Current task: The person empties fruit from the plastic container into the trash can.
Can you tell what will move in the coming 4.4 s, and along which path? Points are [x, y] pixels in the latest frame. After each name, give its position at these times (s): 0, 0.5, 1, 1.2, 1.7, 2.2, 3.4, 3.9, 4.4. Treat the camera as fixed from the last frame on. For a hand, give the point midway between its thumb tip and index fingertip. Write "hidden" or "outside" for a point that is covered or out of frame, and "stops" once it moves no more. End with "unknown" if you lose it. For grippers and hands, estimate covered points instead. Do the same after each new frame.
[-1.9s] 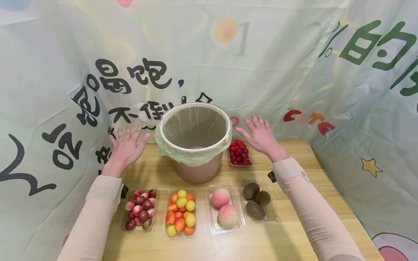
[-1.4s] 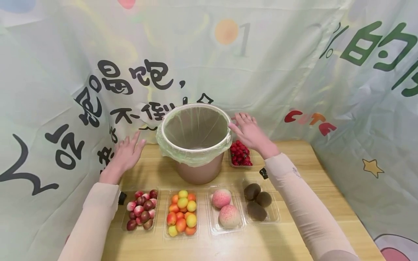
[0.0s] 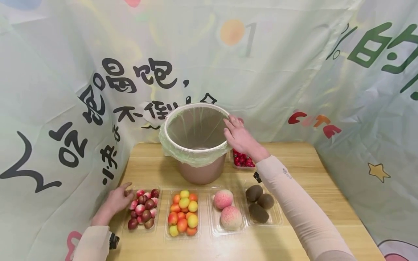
clear plastic container: [142, 210] [142, 210] [143, 210] [144, 209] [143, 196] [144, 173] [148, 132] [169, 119] [183, 112]
bunch of red and white plums: [143, 209] [143, 209] [143, 209] [144, 208] [143, 194] [143, 172] [147, 131] [167, 117] [181, 114]
left hand: [134, 189] [134, 192] [135, 200] [134, 200] [133, 186] [132, 163] [135, 124] [153, 111] [166, 107]

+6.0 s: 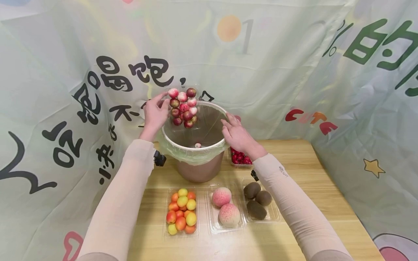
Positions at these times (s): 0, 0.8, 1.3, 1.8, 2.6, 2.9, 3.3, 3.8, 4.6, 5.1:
clear plastic container: [184, 108] [182, 108] [181, 108] [182, 106] [180, 106] [179, 105] [164, 98] [144, 103] [137, 127] [139, 154]
bunch of red and white plums: [184, 107] [182, 122] [196, 145] stops
left hand: [171, 94] [169, 94] [170, 92] [170, 90] [168, 90] [166, 90] [148, 87] [128, 94] [117, 119] [121, 141]

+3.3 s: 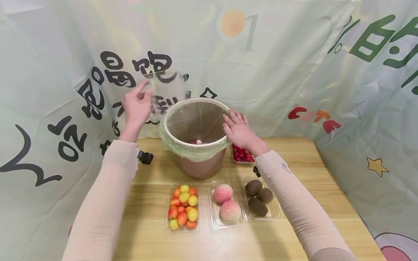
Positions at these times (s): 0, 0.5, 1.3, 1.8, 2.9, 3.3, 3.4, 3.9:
clear plastic container: [167, 95] [148, 99] [140, 123] [142, 150] [143, 196] [142, 200] [142, 202] [142, 203]
left hand: [152, 83] [132, 91] [120, 115] [125, 137] [134, 183] [134, 188] stops

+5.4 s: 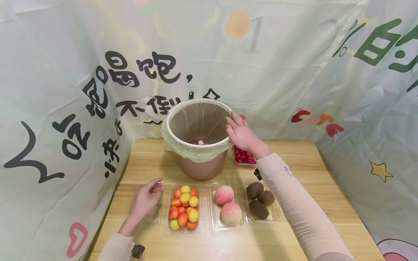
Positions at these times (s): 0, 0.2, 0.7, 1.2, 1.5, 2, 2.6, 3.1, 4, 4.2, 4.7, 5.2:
clear plastic container: [184, 209] [184, 209] [184, 209] [184, 209] [186, 209] [186, 209] [188, 206] [188, 200] [188, 189] [188, 185] [190, 169] [191, 154]
bunch of yellow and orange fruit: [184, 208] [184, 208] [184, 208] [184, 208] [186, 208] [186, 208] [188, 204] [188, 198] [188, 188] [189, 183] [190, 168] [190, 153]
left hand: [164, 185] [168, 188] [171, 190] [173, 194] [174, 196] [176, 200] [178, 198] [178, 192] [177, 177] [178, 173] [179, 159] [178, 145]

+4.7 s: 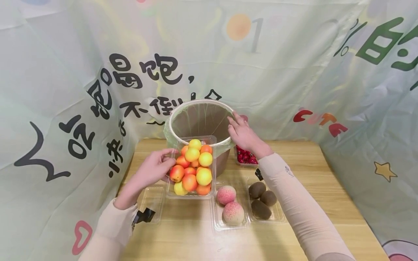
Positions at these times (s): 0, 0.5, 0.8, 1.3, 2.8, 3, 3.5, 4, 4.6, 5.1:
clear plastic container: [192, 168] [193, 154] [193, 135] [194, 117] [193, 108] [193, 107] [192, 105] [191, 104] stops
bunch of yellow and orange fruit: [192, 167] [192, 153] [192, 134] [193, 114] [193, 108] [194, 108] [192, 106] stops
left hand: [181, 159] [180, 144] [179, 129] [180, 109] [179, 101] stops

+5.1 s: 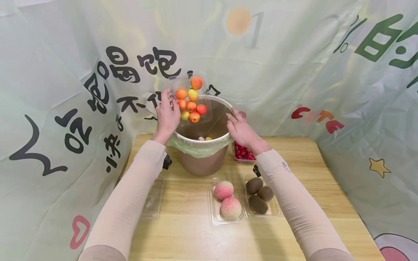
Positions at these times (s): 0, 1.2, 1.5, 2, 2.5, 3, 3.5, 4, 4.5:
bunch of yellow and orange fruit: [191, 101] [191, 110] [191, 110] [191, 110] [208, 138] stops

